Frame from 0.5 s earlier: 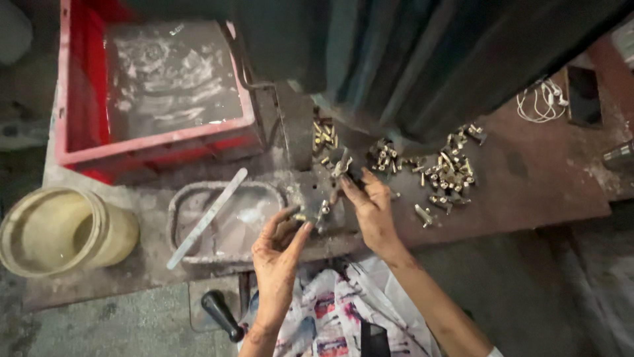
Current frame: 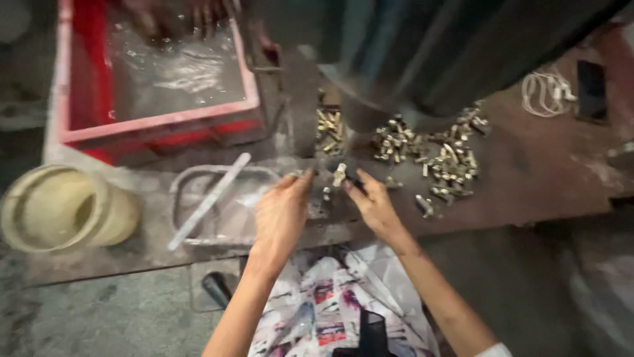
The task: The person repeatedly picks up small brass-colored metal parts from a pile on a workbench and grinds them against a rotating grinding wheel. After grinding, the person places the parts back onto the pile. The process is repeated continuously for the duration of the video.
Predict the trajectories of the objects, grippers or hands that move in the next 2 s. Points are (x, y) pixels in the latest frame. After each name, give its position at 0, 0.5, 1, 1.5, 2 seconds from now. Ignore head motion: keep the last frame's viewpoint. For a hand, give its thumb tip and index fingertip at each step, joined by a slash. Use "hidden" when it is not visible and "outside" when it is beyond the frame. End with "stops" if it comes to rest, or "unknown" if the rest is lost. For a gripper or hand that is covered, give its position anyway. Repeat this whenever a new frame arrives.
small brass metal part: (340, 176) (341, 168) (343, 158) (332, 165) (340, 155)
left hand: (307, 196)/(313, 172) (229, 197)/(216, 169) (341, 177)/(339, 153) (367, 211)/(379, 183) (398, 205)/(396, 192)
right hand: (347, 188)/(351, 175) (354, 219)/(338, 208) (346, 177)/(342, 167) (345, 171)/(352, 157) (347, 168)/(352, 156)

